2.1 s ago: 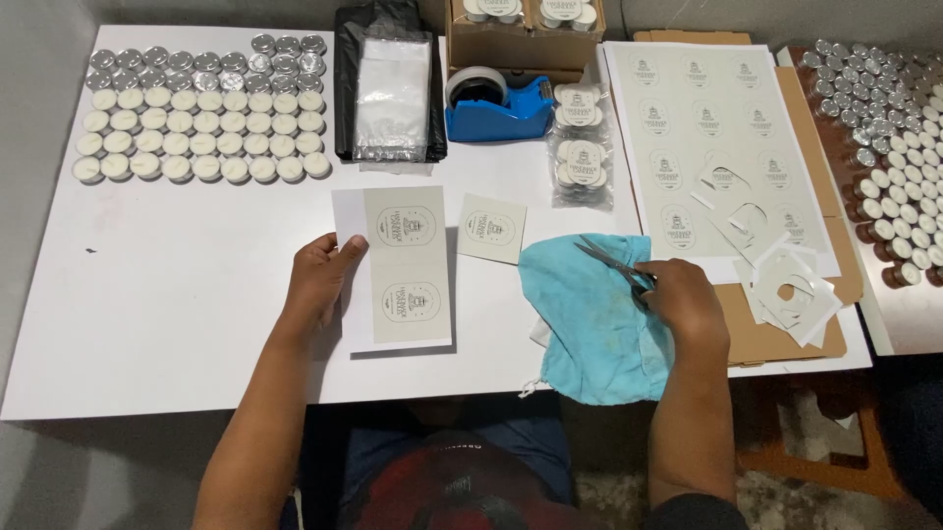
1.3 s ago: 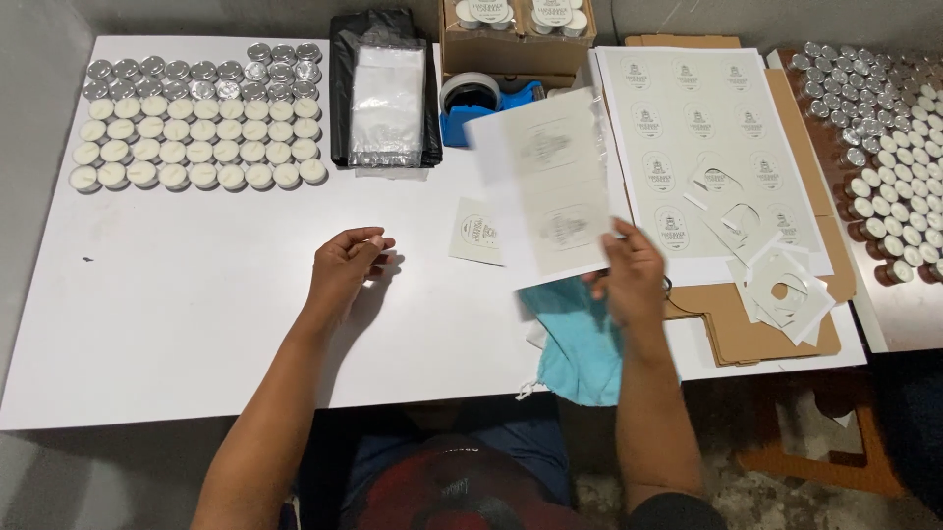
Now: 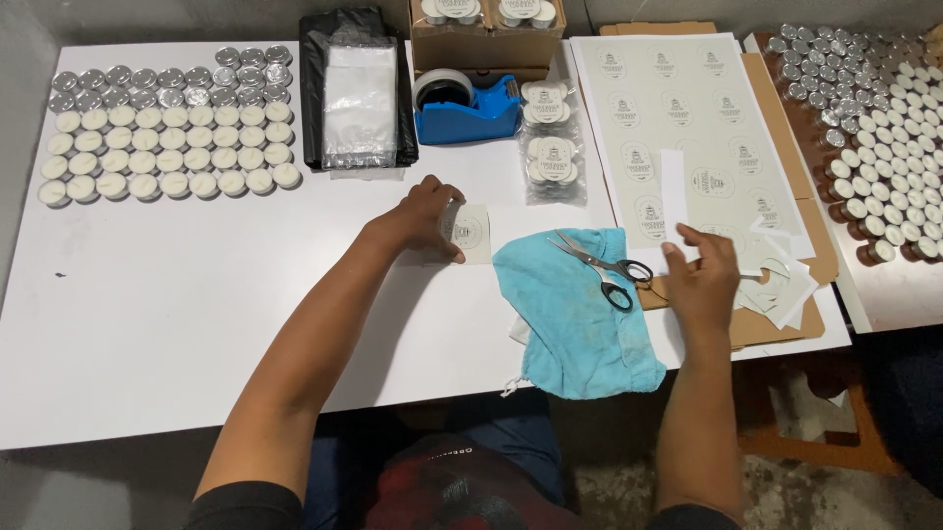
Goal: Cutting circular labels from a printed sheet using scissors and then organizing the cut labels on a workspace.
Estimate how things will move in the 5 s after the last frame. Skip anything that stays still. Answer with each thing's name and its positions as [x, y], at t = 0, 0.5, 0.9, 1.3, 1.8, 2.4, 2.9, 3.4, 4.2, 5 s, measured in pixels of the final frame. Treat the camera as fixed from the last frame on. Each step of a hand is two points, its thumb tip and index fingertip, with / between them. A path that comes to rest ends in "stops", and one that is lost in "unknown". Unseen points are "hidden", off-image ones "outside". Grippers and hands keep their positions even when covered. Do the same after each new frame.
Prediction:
square paper with one oval label: [464, 234] [421, 249] [371, 235] [351, 231] [357, 225] [356, 220] [369, 226] [369, 226] [367, 224] [379, 230]
black-handled scissors: [607, 269] [600, 267] [594, 265] [601, 252] [454, 273] [428, 284] [432, 283] [433, 284] [435, 282] [440, 280]
left hand: [459, 263]/[458, 200] [417, 251]/[412, 227] [359, 235]/[358, 217] [355, 239]/[323, 195] [359, 236]/[341, 208] [364, 239]/[338, 205] [381, 246]/[356, 209] [382, 249]/[357, 210] [383, 250]/[354, 207] [392, 257]/[366, 210]
right hand: [670, 248]/[678, 229] [618, 285]/[606, 264] [619, 292]/[608, 261] [612, 289]/[616, 254] [448, 305]/[452, 276] [423, 308]/[425, 291] [426, 309]/[428, 287] [427, 308]/[428, 286] [429, 309]/[432, 284] [433, 307]/[438, 281]

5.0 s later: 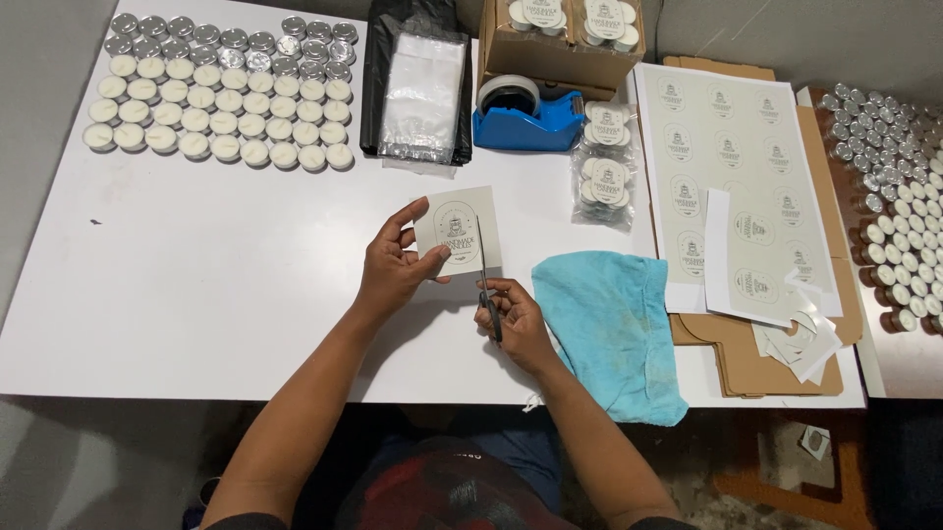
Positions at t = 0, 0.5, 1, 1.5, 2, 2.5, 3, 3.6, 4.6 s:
square paper with one oval label: [455, 231] [457, 232] [457, 231] [458, 230] [456, 229] [467, 240] [467, 241] [466, 241] [467, 248]
left hand: [444, 256]/[425, 204] [446, 255]/[425, 203] [446, 255]/[427, 204] [446, 254]/[427, 203] [445, 255]/[426, 205] [457, 265]/[440, 210] stops
right hand: [474, 311]/[480, 285] [475, 310]/[480, 287] [476, 310]/[481, 286] [475, 311]/[481, 287] [477, 310]/[481, 286] [479, 309]/[485, 286] [480, 307]/[485, 285] [479, 307]/[485, 285] [485, 310]/[495, 266]

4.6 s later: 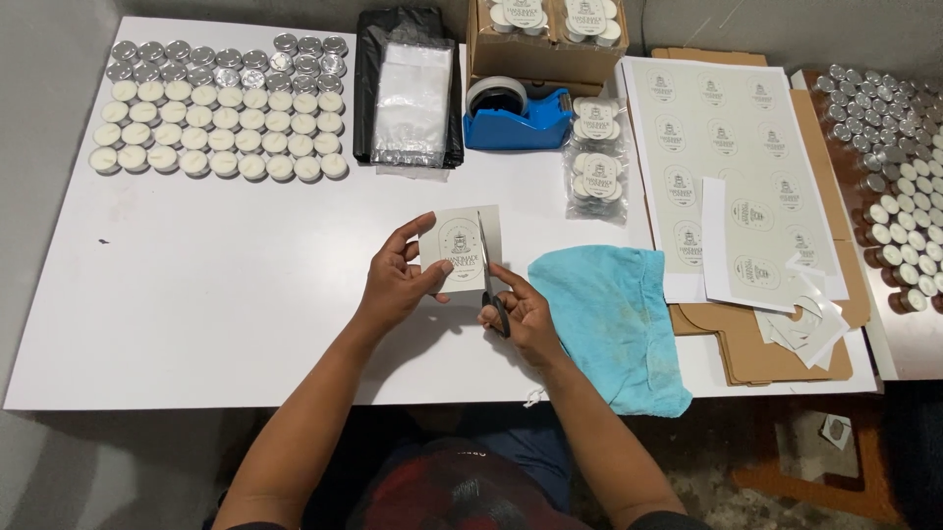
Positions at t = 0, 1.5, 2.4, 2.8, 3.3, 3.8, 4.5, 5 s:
left hand: [447, 270]/[433, 218] [455, 280]/[445, 229] [455, 282]/[444, 230] [448, 280]/[440, 228] [433, 277]/[432, 228] [443, 253]/[419, 222] [453, 253]/[447, 254] [450, 254]/[443, 255]

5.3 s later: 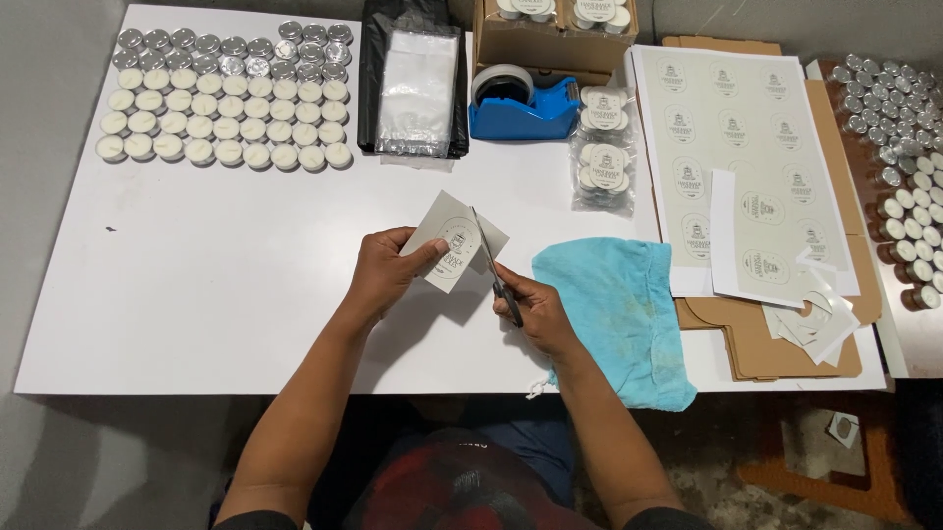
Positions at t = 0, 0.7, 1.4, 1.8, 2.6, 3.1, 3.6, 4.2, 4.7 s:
left hand: [451, 244]/[444, 242] [449, 249]/[441, 243] [446, 253]/[439, 247] [426, 223]/[431, 217] [455, 246]/[447, 239] [450, 245]/[445, 240] [445, 249]/[438, 244] [445, 257]/[437, 243] [448, 241]/[439, 229]

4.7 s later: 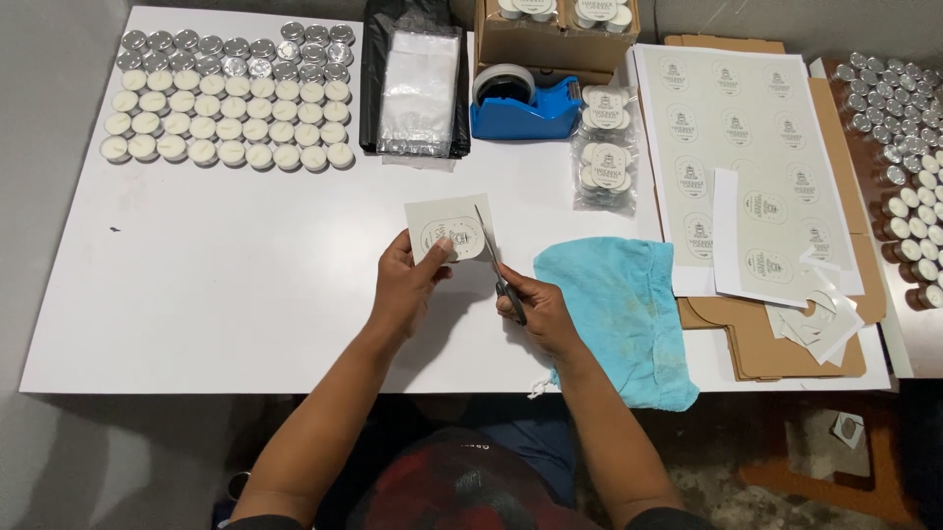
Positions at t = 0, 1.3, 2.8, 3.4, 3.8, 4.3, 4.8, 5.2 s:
left hand: [450, 240]/[441, 228] [452, 249]/[443, 229] [460, 238]/[459, 242] stops

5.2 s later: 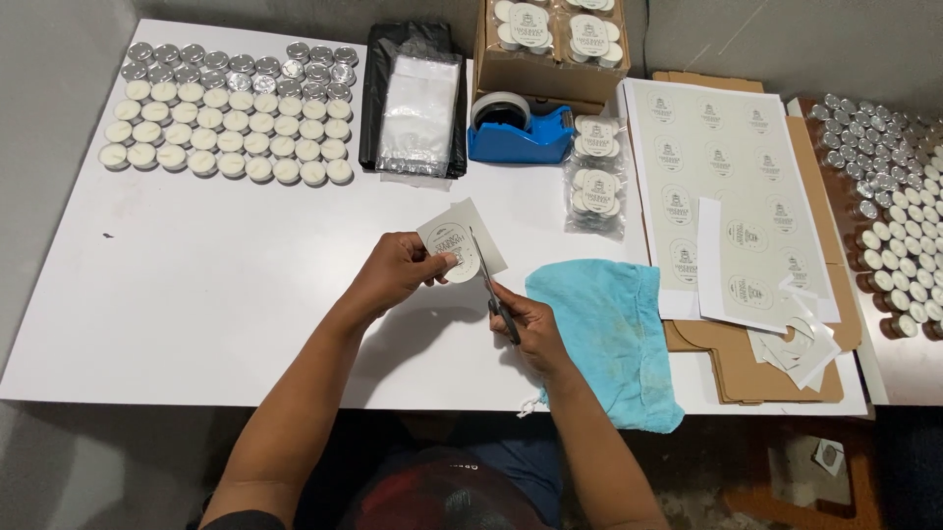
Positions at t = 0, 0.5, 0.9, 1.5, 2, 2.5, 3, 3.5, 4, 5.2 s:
square paper with one oval label: [457, 243] [454, 245] [453, 246] [463, 249] [462, 250] [460, 251] [467, 247] [479, 260] [475, 261] [458, 267]
left hand: [450, 262]/[449, 253] [445, 265]/[447, 255] [441, 266]/[442, 255] [456, 269]/[457, 259] [455, 269]/[456, 260] [453, 270]/[452, 261] [458, 241]/[461, 250] [469, 256]/[469, 266] [462, 259]/[461, 267] [451, 265]/[447, 273]

